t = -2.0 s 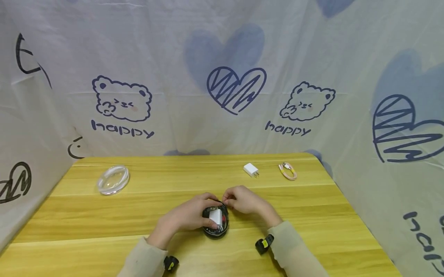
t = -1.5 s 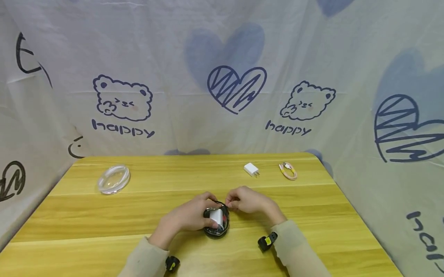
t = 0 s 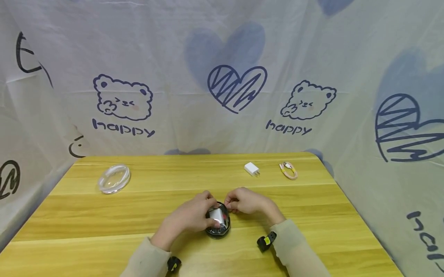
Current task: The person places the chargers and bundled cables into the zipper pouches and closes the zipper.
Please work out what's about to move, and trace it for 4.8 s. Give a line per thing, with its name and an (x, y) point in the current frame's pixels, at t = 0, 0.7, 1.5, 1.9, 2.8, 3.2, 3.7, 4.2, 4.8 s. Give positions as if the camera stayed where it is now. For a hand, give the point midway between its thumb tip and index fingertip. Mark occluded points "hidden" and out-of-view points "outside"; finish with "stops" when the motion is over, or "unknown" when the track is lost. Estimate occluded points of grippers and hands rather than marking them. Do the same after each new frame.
black zipper pouch with clear window: (217, 219) (213, 213) (212, 213) (211, 211) (201, 189) (197, 176) (196, 169) stops
left hand: (218, 213) (215, 204) (209, 207) (208, 205) (196, 183) (191, 172) (190, 167) (178, 165) (135, 163)
right hand: (226, 204) (224, 200) (218, 206) (216, 205) (206, 183) (202, 172) (203, 166) (203, 158) (177, 161)

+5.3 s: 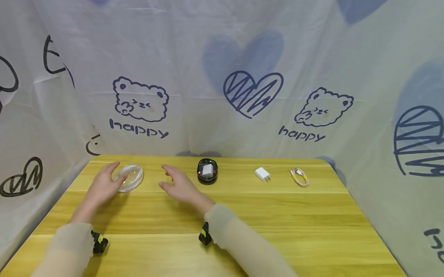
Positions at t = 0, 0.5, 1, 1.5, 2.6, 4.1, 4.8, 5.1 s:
white transparent zipper pouch: (128, 178) (130, 178) (138, 181) (147, 188) (198, 202) (229, 216) stops
left hand: (127, 165) (130, 169) (135, 173) (144, 182) (193, 199) (227, 207) (232, 210) (233, 210)
right hand: (163, 171) (150, 177) (146, 180) (155, 184) (203, 197) (239, 203) (274, 179) (285, 176)

